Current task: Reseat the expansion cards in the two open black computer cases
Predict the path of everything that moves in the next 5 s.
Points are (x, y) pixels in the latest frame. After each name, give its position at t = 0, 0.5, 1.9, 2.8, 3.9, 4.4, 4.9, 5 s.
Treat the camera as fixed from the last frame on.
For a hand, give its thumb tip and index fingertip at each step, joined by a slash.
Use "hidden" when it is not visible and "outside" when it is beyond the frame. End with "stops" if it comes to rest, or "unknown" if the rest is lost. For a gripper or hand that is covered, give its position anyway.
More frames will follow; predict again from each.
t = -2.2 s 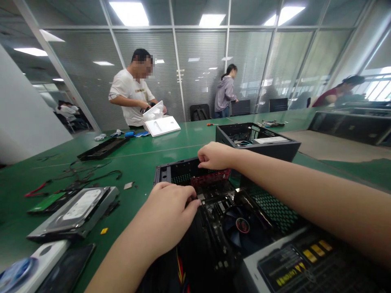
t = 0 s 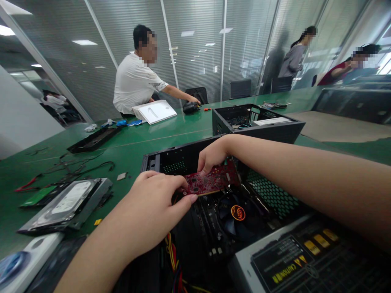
red expansion card: (210, 180) (206, 180) (197, 169) (198, 170) hidden (186, 171) stops
black computer case with black fan: (225, 218) (225, 218) (225, 218) (225, 218) (225, 218) (225, 218) (215, 218) (216, 219)
left hand: (198, 198)/(191, 195) (198, 197)/(191, 196) (199, 197)/(191, 196) (198, 196)/(191, 194) (197, 196)/(188, 199) (192, 197)/(184, 204) (191, 196)/(183, 201) (188, 194)/(184, 196)
right hand: (203, 178)/(199, 178) (204, 178)/(200, 177) (199, 165)/(197, 159) (196, 162)/(194, 161) unknown

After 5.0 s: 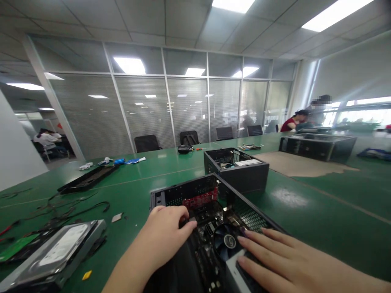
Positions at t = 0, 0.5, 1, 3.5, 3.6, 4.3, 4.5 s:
black computer case with black fan: (214, 240) (178, 211) (160, 183) (162, 179) stops
black computer case with teal fan: (236, 168) (236, 168) (236, 168) (241, 263) (239, 265) (232, 258) (232, 258)
left hand: (193, 220)/(188, 225) (168, 211)/(162, 208) (170, 220)/(164, 217) (197, 225)/(185, 239) (194, 223)/(192, 229) (182, 205)/(185, 194) (183, 204)/(184, 194)
right hand: outside/(234, 266) (196, 232)/(183, 196) (167, 190)/(164, 172) unknown

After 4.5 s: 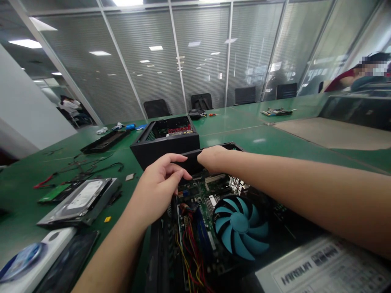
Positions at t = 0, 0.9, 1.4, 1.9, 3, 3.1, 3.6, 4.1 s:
left hand: (185, 171)/(188, 160) (194, 178)/(187, 164) (191, 185)/(186, 176) (187, 183)/(184, 177) (181, 182)/(185, 184) (182, 182)/(187, 184) (185, 182)/(192, 182) (193, 184)/(192, 177)
right hand: (212, 175)/(205, 166) (206, 172)/(203, 165) (206, 172)/(203, 164) (209, 172)/(203, 165) (206, 169)/(203, 166) (206, 169)/(204, 166) (208, 170)/(204, 167) (205, 170)/(202, 168)

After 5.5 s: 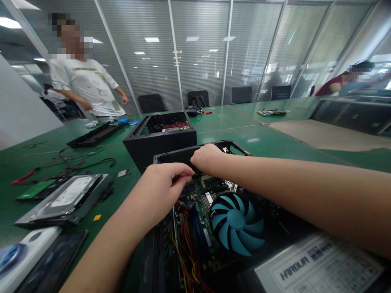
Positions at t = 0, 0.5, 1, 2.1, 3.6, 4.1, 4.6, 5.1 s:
black computer case with teal fan: (238, 226) (238, 226) (238, 226) (238, 226) (272, 195) (269, 167) (253, 143) (245, 134)
dark expansion card: hidden (203, 172) hidden (206, 173) (244, 151) hidden hidden hidden
left hand: (190, 178)/(195, 177) (191, 183)/(195, 176) (189, 180)/(194, 177) (191, 176)/(194, 179) (240, 136)/(230, 154) (241, 119)/(233, 130) (168, 125)/(158, 137) (160, 131)/(155, 141)

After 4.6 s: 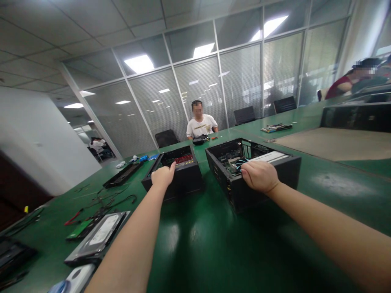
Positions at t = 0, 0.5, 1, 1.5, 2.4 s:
black computer case with black fan: (175, 172) (172, 172) (173, 188) (183, 241) outside
black computer case with teal fan: (250, 169) (243, 160) stops
left hand: (176, 163)/(170, 173) (171, 169)/(168, 176) (172, 181)/(168, 191) (188, 247)/(181, 263) outside
right hand: (242, 171)/(246, 172) (233, 160)/(237, 162) (232, 159)/(236, 161) (231, 159)/(233, 159) outside/(253, 290)

